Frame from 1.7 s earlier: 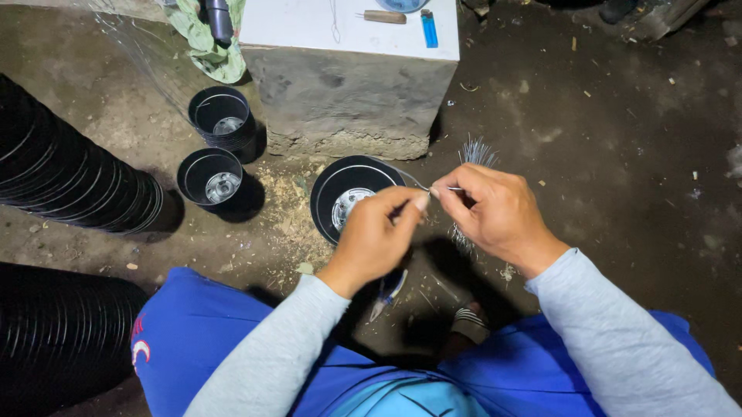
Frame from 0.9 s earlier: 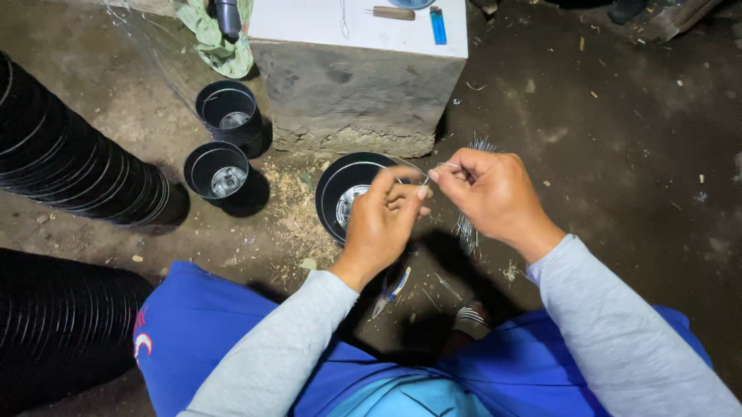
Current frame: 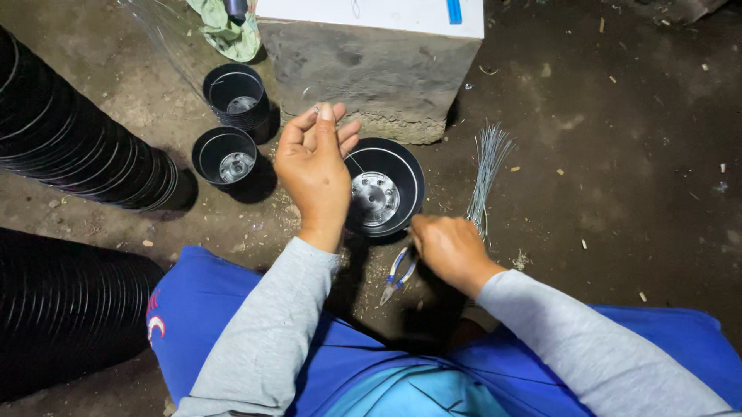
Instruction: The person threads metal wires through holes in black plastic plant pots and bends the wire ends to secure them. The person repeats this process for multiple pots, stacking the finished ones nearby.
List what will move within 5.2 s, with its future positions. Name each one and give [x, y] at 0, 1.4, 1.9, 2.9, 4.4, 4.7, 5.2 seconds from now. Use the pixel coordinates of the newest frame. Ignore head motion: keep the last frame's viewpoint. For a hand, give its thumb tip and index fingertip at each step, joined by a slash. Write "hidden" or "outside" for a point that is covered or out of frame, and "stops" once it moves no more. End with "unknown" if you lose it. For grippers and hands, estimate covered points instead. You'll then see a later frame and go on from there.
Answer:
black plastic plant pot: [377, 190] [377, 190] [377, 190] [377, 190] [372, 181] [387, 176] [432, 211]
three-strand wire hanger: [330, 133] [323, 141] [326, 143] [362, 120] [395, 104] [432, 96] [506, 79]
left hand: [323, 113]/[322, 110] [315, 133]/[320, 132] [319, 137]/[326, 141] [359, 125]/[363, 122] [395, 215]/[398, 211] [394, 182]/[395, 173] [404, 180]/[407, 177]
right hand: [411, 233]/[419, 230] [488, 140]/[502, 142] [489, 137]/[494, 124] [432, 280]/[429, 281] [450, 188]/[449, 178] [452, 181]/[453, 170] [459, 166]/[467, 155]

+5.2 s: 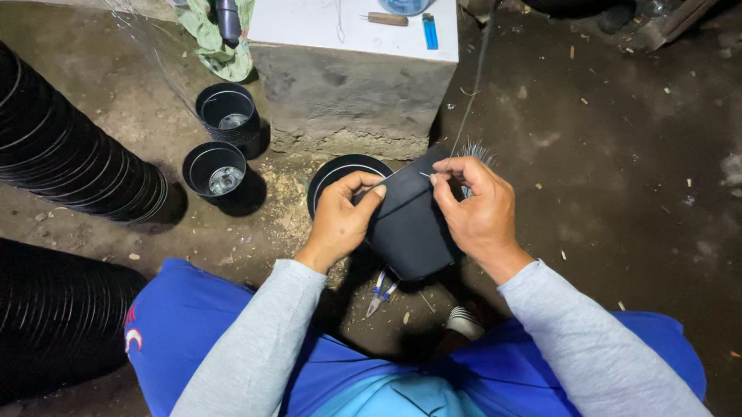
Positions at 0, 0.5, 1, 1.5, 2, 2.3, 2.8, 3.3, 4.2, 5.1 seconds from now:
black plastic plant pot: [408, 218] [408, 215] [403, 212] [412, 220] [413, 219] [402, 206] [402, 196] [404, 233] [412, 221] [409, 248]
three-strand wire hanger: [473, 98] [461, 95] [438, 103] [454, 88] [445, 83] [424, 95] [419, 98] [361, 92] [386, 137] [430, 122]
left hand: [385, 191]/[388, 189] [391, 195]/[392, 192] [402, 206]/[394, 194] [404, 201]/[398, 194] [404, 201]/[399, 195] [411, 208]/[405, 199] [411, 204]/[410, 193] [416, 219]/[413, 207] [417, 244]/[418, 240] [434, 244]/[437, 231]
right hand: [434, 177]/[441, 166] [431, 180]/[436, 171] [430, 187]/[434, 179] [434, 185]/[438, 177] [433, 188]/[435, 178] [434, 190]/[434, 181] [423, 200]/[427, 187] [420, 229]/[422, 220] [429, 246]/[435, 240] [440, 238]/[440, 240]

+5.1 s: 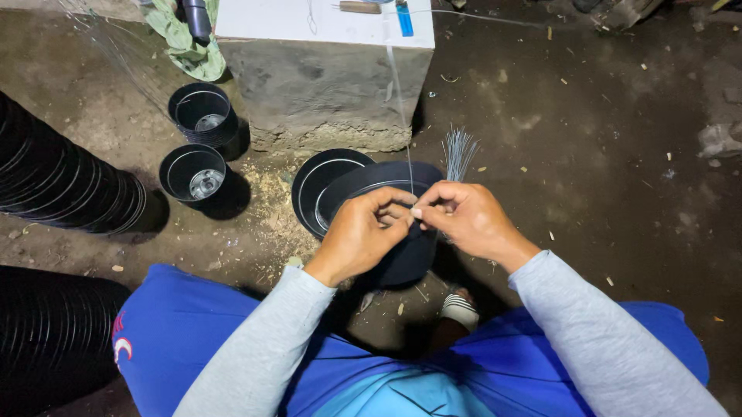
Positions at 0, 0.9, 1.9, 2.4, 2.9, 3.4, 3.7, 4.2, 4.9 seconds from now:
black plastic plant pot: [388, 226] [389, 245] [380, 274] [397, 262] [384, 247] [393, 254] [407, 250] [421, 242] [417, 246]
three-strand wire hanger: [398, 87] [362, 96] [392, 80] [437, 58] [410, 54] [361, 52] [383, 55] [368, 82] [359, 94]
left hand: [410, 217]/[413, 203] [406, 207]/[405, 206] [409, 211]/[403, 211] [411, 212]/[408, 209] [359, 175]/[361, 176] [291, 138]/[313, 155] [312, 140]/[322, 142] [407, 213]/[410, 206] [401, 202]/[405, 197]
right hand: [418, 212]/[419, 214] [405, 219]/[422, 217] [403, 245]/[406, 238] [583, 111]/[625, 69] [604, 117]/[598, 112] [469, 163]/[466, 162] [473, 157]/[470, 157] [454, 165]/[451, 161] [429, 197]/[424, 189]

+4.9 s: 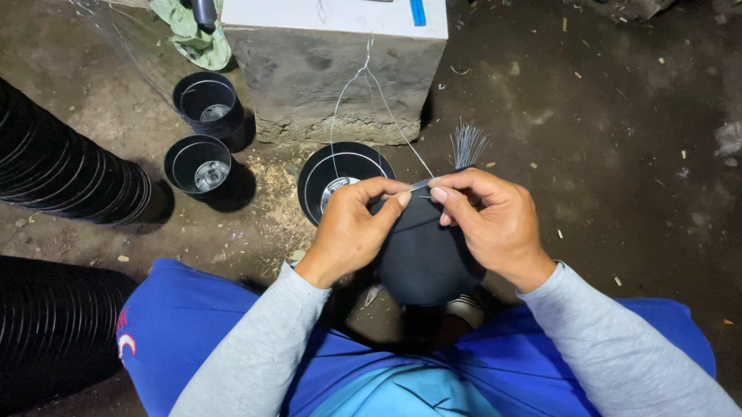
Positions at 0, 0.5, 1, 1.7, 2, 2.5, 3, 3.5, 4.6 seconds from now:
black plastic plant pot: [423, 243] [413, 230] [401, 196] [407, 225] [410, 229] [399, 234] [399, 239] [399, 243] [356, 231]
three-strand wire hanger: [368, 87] [368, 79] [382, 64] [369, 69] [375, 76] [372, 81] [364, 91] [365, 74] [269, 157]
left hand: [407, 198]/[412, 194] [411, 208]/[412, 201] [412, 214]/[419, 205] [416, 211]/[415, 203] [419, 211]/[418, 206] [412, 203]/[409, 203] [420, 212]/[418, 207] [419, 207]/[417, 207] [266, 123]/[280, 113]
right hand: [436, 195]/[431, 185] [424, 203]/[434, 185] [426, 215]/[438, 206] [425, 225]/[428, 196] [433, 221]/[430, 210] [426, 223]/[428, 224] [415, 220]/[434, 214] [429, 236]/[427, 222] [397, 268]/[402, 257]

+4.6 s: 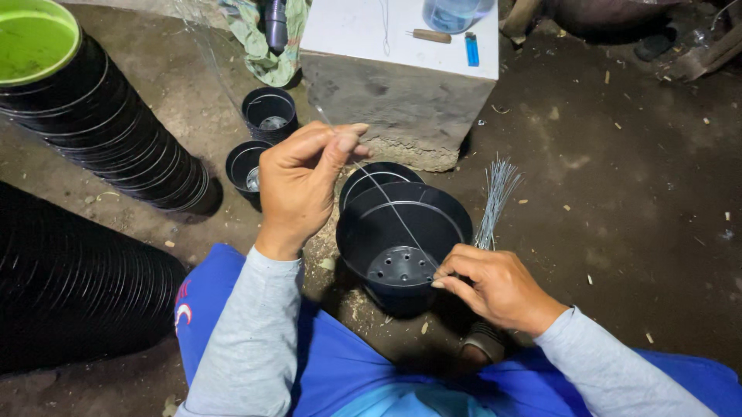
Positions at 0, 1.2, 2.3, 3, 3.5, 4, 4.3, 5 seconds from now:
black plastic plant pot: [403, 246] [355, 246] hidden hidden hidden hidden hidden hidden
three-strand wire hanger: [362, 164] [136, 156] hidden hidden hidden hidden hidden hidden
left hand: [351, 137]/[361, 130] [246, 129]/[254, 84] [45, 84]/[143, 55] [128, 102]/[146, 68] [138, 116]/[209, 97] [200, 121]/[250, 114] [245, 116]/[292, 122] [402, 190]/[396, 183]
right hand: [438, 286]/[443, 277] [433, 283]/[426, 270] unknown

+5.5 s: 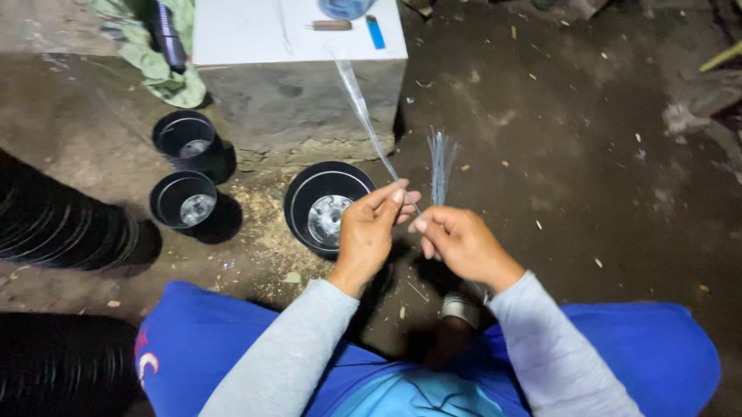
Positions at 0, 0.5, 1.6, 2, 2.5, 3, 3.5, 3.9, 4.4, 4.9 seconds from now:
three-strand wire hanger: [383, 156] [355, 177] [380, 189] [420, 218] [411, 208] [434, 187] [425, 226] [420, 205] [409, 221] [417, 228]
left hand: [400, 194]/[407, 182] [347, 166]/[358, 157] [386, 192]/[390, 186] [414, 224]/[417, 214] [405, 216]/[407, 210] [396, 225]/[395, 213] [406, 231]/[403, 219] [390, 197]/[382, 183] [389, 196]/[391, 186] [396, 202]/[401, 190]
right hand: [424, 224]/[416, 233] [393, 255]/[382, 266] [431, 205]/[430, 173] [430, 224]/[429, 210] [420, 215]/[428, 211] [484, 150]/[489, 154] [428, 228]/[426, 219] [427, 213]/[424, 212] [413, 226]/[409, 226] [417, 227]/[417, 232]

